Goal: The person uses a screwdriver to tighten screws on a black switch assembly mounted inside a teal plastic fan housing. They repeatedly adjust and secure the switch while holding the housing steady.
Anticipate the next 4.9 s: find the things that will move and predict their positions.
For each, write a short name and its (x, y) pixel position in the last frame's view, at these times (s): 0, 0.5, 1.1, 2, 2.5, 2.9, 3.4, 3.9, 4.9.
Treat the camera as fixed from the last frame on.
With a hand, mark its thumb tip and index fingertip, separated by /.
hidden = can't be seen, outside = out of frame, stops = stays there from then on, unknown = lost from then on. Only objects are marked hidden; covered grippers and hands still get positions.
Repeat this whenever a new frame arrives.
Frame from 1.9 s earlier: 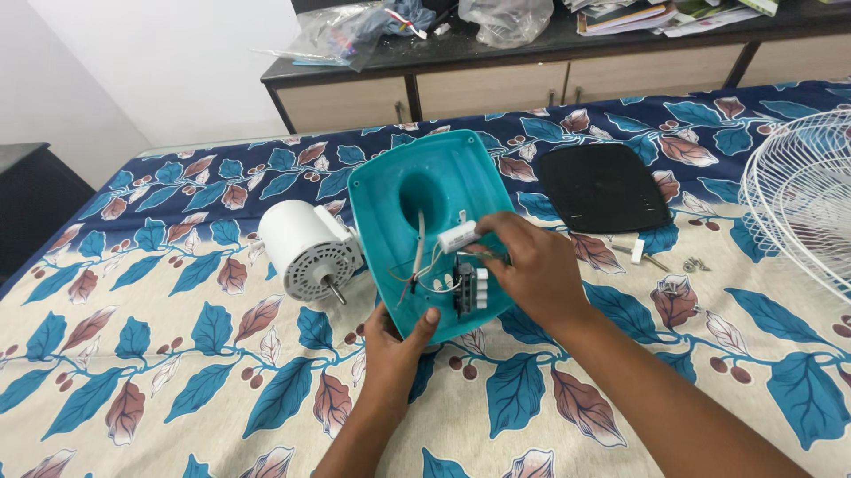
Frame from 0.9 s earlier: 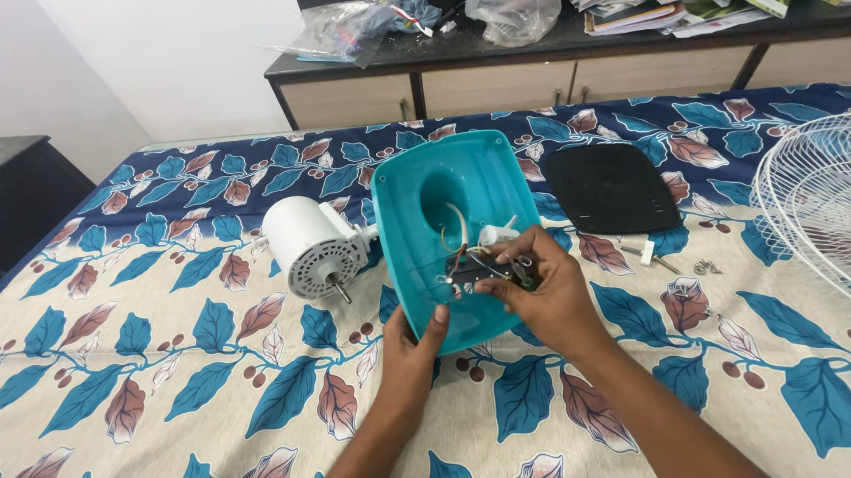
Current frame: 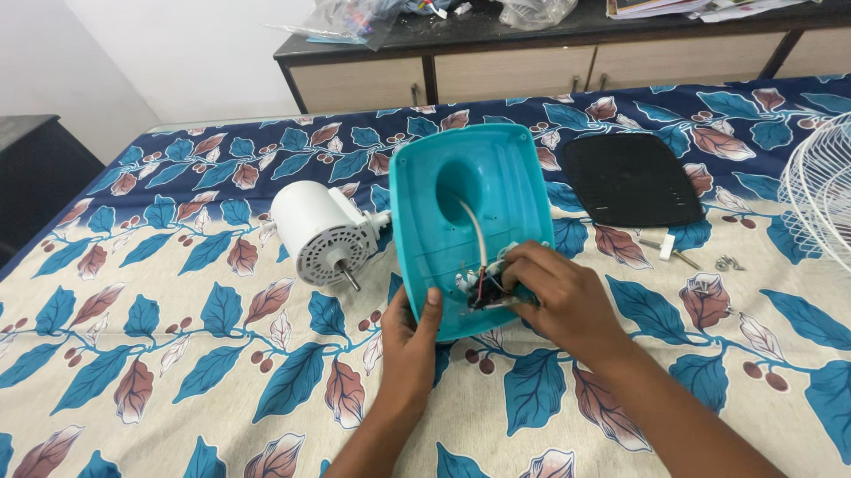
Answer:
teal plastic fan housing: (472, 226) (474, 230) (472, 232) (471, 232) (441, 217) (447, 219) (453, 227) (442, 216) (447, 219)
black switch assembly: (487, 288) (474, 285) (474, 288) (474, 285) (469, 274) stops
white cylindrical capacitor: (522, 239) (522, 239) (522, 239) (522, 239) (522, 239) (520, 248) (474, 204) (440, 200) (440, 200)
green-handled screwdriver: (508, 303) (502, 316) (496, 311) (497, 311) (543, 297) (541, 285) (543, 268) (544, 248) (520, 294)
left hand: (436, 290)/(445, 284) (429, 287)/(438, 282) (431, 288)/(437, 277) (451, 294)/(439, 278) (433, 284)/(424, 278) (436, 285)/(427, 278) (442, 289)/(433, 274) (431, 287)/(426, 281) (440, 289)/(435, 280)
right hand: (504, 308)/(510, 283) (491, 308)/(493, 276) (496, 304)/(490, 279) (491, 307)/(490, 272) (504, 284)/(519, 266) (517, 273)/(523, 240) (495, 215)/(472, 188) (504, 246)/(504, 225) (512, 273)/(520, 262)

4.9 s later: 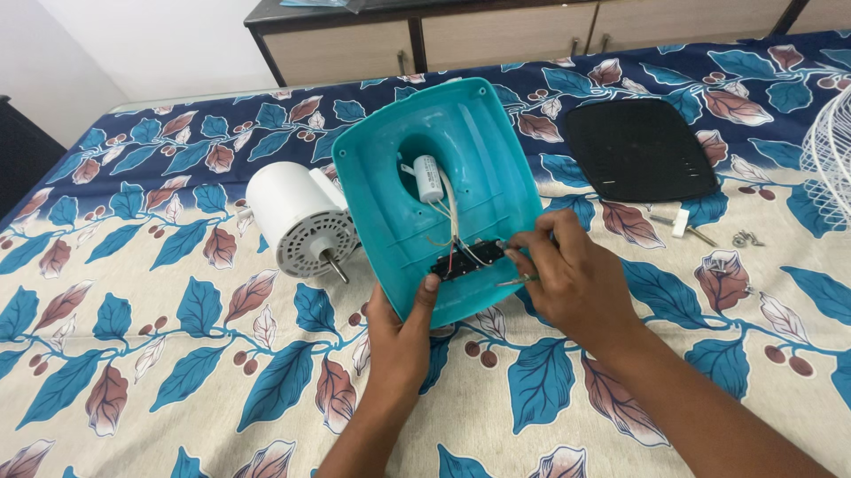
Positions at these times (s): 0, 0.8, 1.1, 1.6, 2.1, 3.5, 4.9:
green-handled screwdriver: (521, 279) (532, 281) (537, 282) (540, 279) (557, 280) (772, 285) (558, 271)
left hand: (433, 277)/(428, 266) (433, 276)/(427, 265) (450, 283)/(426, 267) (451, 284)/(427, 266) (447, 283)/(426, 267) (444, 281)/(420, 266) (450, 287)/(425, 261)
right hand: (512, 256)/(521, 244) (512, 259)/(516, 241) (513, 260)/(517, 243) (512, 259)/(516, 242) (527, 253)/(523, 231) (754, 290)/(755, 281) (526, 260)/(521, 240)

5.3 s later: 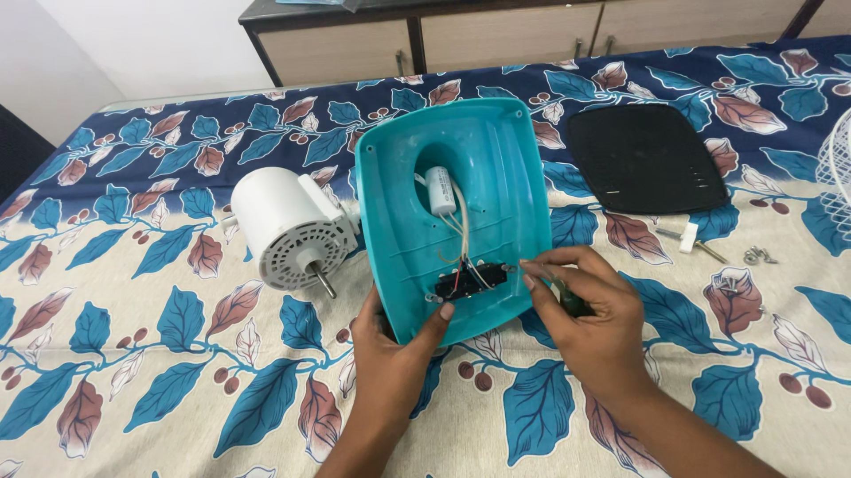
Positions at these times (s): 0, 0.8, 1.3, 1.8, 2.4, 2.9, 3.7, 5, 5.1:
right hand: (529, 285)/(524, 262) (525, 290)/(522, 263) (521, 288)/(524, 267) (521, 288)/(521, 270) (517, 289)/(520, 272) (516, 290)/(516, 273) (518, 288)/(516, 274) (558, 311)/(550, 285) (565, 309)/(561, 283)

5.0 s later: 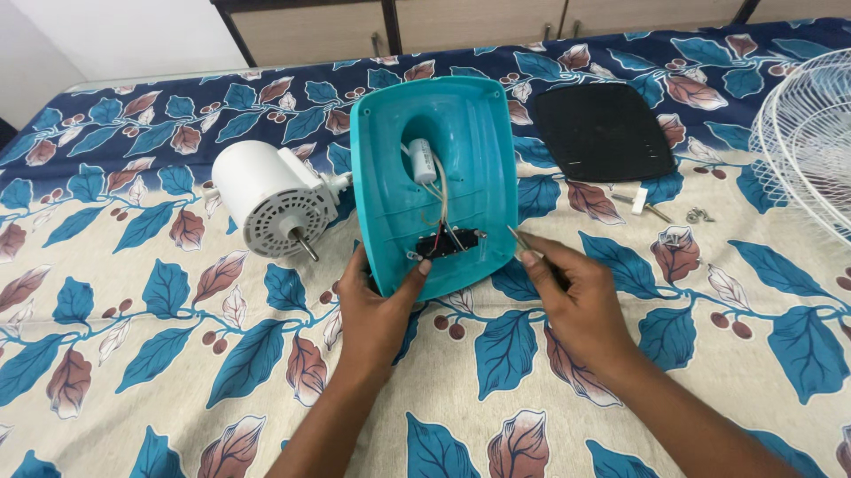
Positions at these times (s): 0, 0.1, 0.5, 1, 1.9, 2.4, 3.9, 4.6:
green-handled screwdriver: (539, 256) (541, 254) (547, 261) (542, 262) (536, 260) (537, 246) (540, 238) (542, 244)
right hand: (525, 262)/(518, 241) (531, 261)/(528, 239) (537, 266)/(532, 250) (534, 266)/(525, 252) (527, 270)/(534, 255) (530, 257)/(540, 238) (568, 244)/(567, 232) (536, 264)/(533, 227)

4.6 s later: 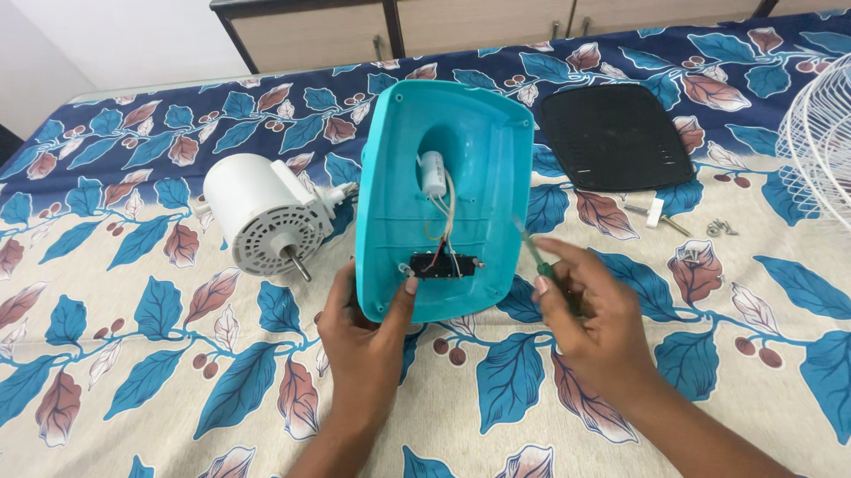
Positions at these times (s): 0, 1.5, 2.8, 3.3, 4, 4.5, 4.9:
green-handled screwdriver: (544, 267) (514, 283) (534, 293) (526, 294) (523, 294) (516, 287) (526, 287)
left hand: (411, 282)/(391, 266) (409, 288)/(380, 254) (401, 284)/(372, 251) (401, 284)/(377, 257) stops
right hand: (537, 288)/(534, 248) (505, 292)/(516, 279) (524, 303)/(522, 285) (514, 305)/(512, 285) (514, 299)/(513, 285) (515, 294)/(518, 286) (517, 297)/(518, 281)

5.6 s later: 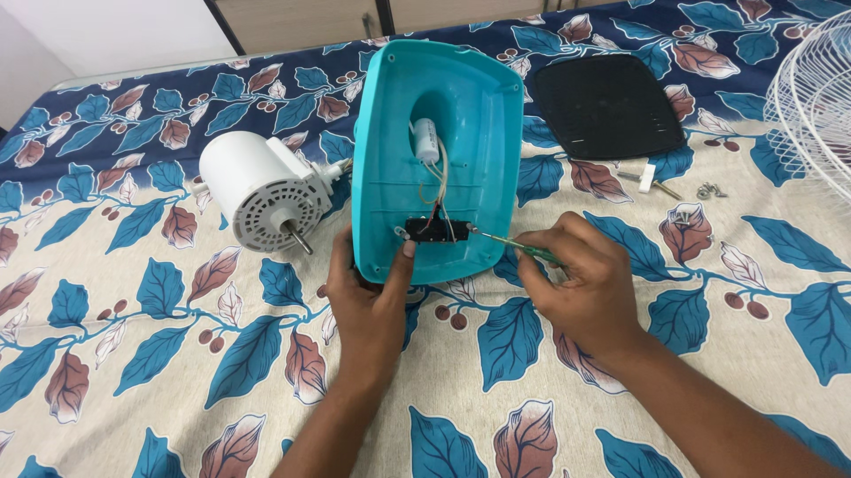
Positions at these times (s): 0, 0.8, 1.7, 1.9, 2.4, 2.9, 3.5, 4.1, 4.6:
green-handled screwdriver: (529, 250) (503, 245) (494, 244) (499, 248) (492, 246) (491, 244) (502, 257) (504, 254) (493, 247)
right hand: (522, 259)/(520, 241) (513, 258)/(522, 247) (499, 265)/(512, 250) (494, 262)/(513, 254) (496, 266)/(510, 250) (504, 266)/(509, 249) (499, 265)/(506, 251) (503, 264)/(511, 249) (495, 265)/(508, 249)

